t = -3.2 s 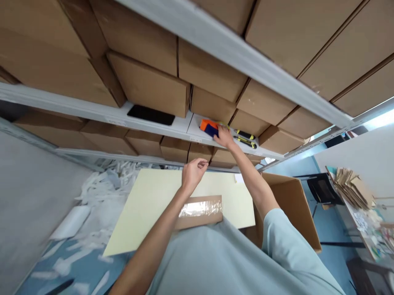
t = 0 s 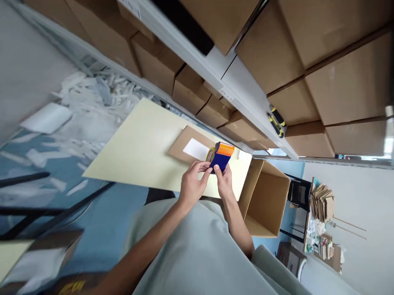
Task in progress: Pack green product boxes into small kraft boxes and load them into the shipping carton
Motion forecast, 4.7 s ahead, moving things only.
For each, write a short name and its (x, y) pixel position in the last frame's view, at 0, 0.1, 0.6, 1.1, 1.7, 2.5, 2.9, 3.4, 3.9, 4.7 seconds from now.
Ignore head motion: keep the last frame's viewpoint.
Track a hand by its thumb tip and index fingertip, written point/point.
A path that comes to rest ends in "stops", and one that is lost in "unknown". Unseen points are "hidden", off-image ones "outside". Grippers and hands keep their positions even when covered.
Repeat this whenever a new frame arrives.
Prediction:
orange and blue tape dispenser: (221, 156) (218, 162) (223, 183) (238, 194) (240, 196) (226, 192) (231, 184) (223, 170) (222, 172) (204, 179)
left hand: (211, 167)/(211, 165) (209, 174)/(210, 171) (216, 197)/(215, 191) (233, 213)/(249, 206) (230, 223)/(243, 222) (213, 206)/(217, 204) (197, 192)/(198, 191) (190, 167)/(192, 169) (197, 158)/(185, 155) (196, 150)/(183, 141)
right hand: (216, 165)/(213, 160) (214, 172)/(211, 165) (220, 195)/(212, 187) (236, 197)/(234, 198) (240, 197)/(237, 197) (226, 203)/(228, 196) (231, 194)/(234, 189) (221, 178)/(223, 172) (217, 181)/(221, 176) (199, 188)/(203, 183)

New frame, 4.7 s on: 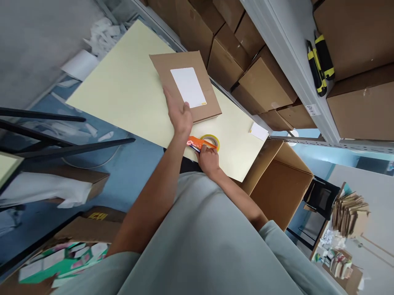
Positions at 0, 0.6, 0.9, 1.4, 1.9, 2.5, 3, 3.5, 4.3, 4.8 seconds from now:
small kraft box with white label: (187, 86) (187, 86) (193, 89) (198, 106) (190, 107) (180, 122) (180, 132) (178, 120) (180, 125) (186, 129)
orange and blue tape dispenser: (204, 144) (216, 152) (248, 144) (226, 135) (221, 145) (240, 152) (224, 144) (212, 157) (232, 135) (263, 75)
left hand: (192, 98)/(179, 86) (195, 92)/(168, 83) (201, 95)/(175, 82) (190, 110)/(186, 88) (235, 114)/(229, 98) (214, 141)/(215, 138) (215, 129)/(209, 110) (207, 144)/(211, 136) (199, 151)/(210, 147) (243, 114)/(263, 92)
right hand: (196, 152)/(202, 149) (212, 161)/(217, 159) (243, 151)/(249, 149) (224, 143)/(227, 140) (218, 153)/(221, 150) (236, 159)/(238, 156) (223, 151)/(222, 147) (218, 161)/(211, 155) (228, 136)/(229, 132) (255, 86)/(262, 81)

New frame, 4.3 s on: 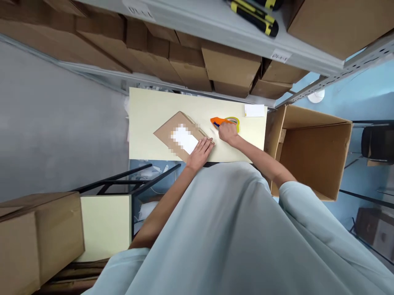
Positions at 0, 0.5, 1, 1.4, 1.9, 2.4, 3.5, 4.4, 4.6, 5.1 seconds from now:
small kraft box with white label: (182, 138) (170, 141) (170, 141) (178, 136) (184, 137) (184, 136) (189, 125) (183, 131) (184, 130) (181, 128)
orange and blue tape dispenser: (225, 125) (199, 61) outside outside stops
left hand: (207, 150)/(215, 144) (209, 104)/(201, 76) (202, 50)/outside (190, 132)/(176, 119) (186, 158)/(171, 157) (192, 155)/(180, 151) (197, 147)/(195, 147) (195, 133)/(199, 127) (196, 133)/(198, 132) (193, 136)/(195, 138)
right hand: (222, 128)/(223, 124) (199, 74)/(208, 63) outside (201, 40)/(202, 11) (212, 150)/(217, 145) unknown

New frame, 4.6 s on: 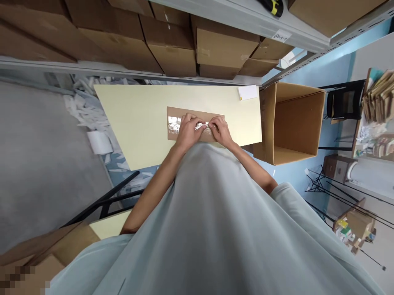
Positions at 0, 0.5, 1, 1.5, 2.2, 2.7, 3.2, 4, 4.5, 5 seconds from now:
small kraft box with white label: (195, 125) (194, 123) (190, 124) (190, 125) (192, 128) (192, 127) (203, 121) (207, 119) stops
left hand: (205, 125)/(205, 124) (205, 129)/(207, 131) (196, 129)/(196, 129) (199, 125)/(184, 115) (190, 143)/(193, 128) (181, 145)/(159, 119) (182, 134)/(176, 125) (236, 107)/(230, 98) stops
right hand: (209, 123)/(208, 126) (212, 123)/(208, 120) (203, 126)/(203, 125) (201, 125)/(201, 125) (197, 146)/(197, 129) (210, 144)/(224, 128) unknown

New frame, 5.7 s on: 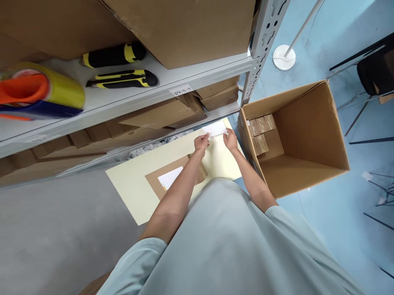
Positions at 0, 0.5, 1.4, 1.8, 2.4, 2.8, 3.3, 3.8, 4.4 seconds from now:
white label with yellow corner: hidden hidden (234, 126) (246, 131) (163, 195) (138, 211) (109, 225) (97, 225) (119, 214)
right hand: (225, 134)/(224, 128) (214, 128)/(216, 120) (242, 125)/(240, 129) (246, 137)/(243, 136) (164, 201)/(161, 194) (126, 220)/(152, 207) (93, 237)/(124, 222) (85, 236)/(120, 218) (116, 212)/(136, 193)

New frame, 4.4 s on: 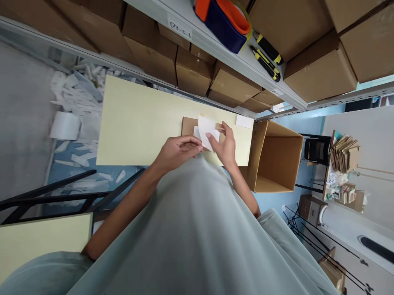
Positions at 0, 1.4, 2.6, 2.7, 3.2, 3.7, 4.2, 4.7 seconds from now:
white label with yellow corner: (209, 132) (204, 139) (184, 148) (184, 145) (199, 138) (212, 140) (219, 140) (239, 127)
white label backing paper: hidden hidden outside (4, 30) hidden hidden hidden hidden
left hand: (206, 148)/(201, 148) (83, 116)/(83, 118) outside outside (194, 132)/(191, 138) (207, 138)/(201, 140) (214, 141)/(208, 142) (203, 142)/(199, 140)
right hand: (211, 130)/(215, 127) (211, 145)/(212, 148) (192, 147)/(194, 153) (193, 145)/(196, 150) (194, 155)/(194, 157) (211, 155)/(208, 158) (225, 142)/(225, 146) (239, 140)/(235, 145)

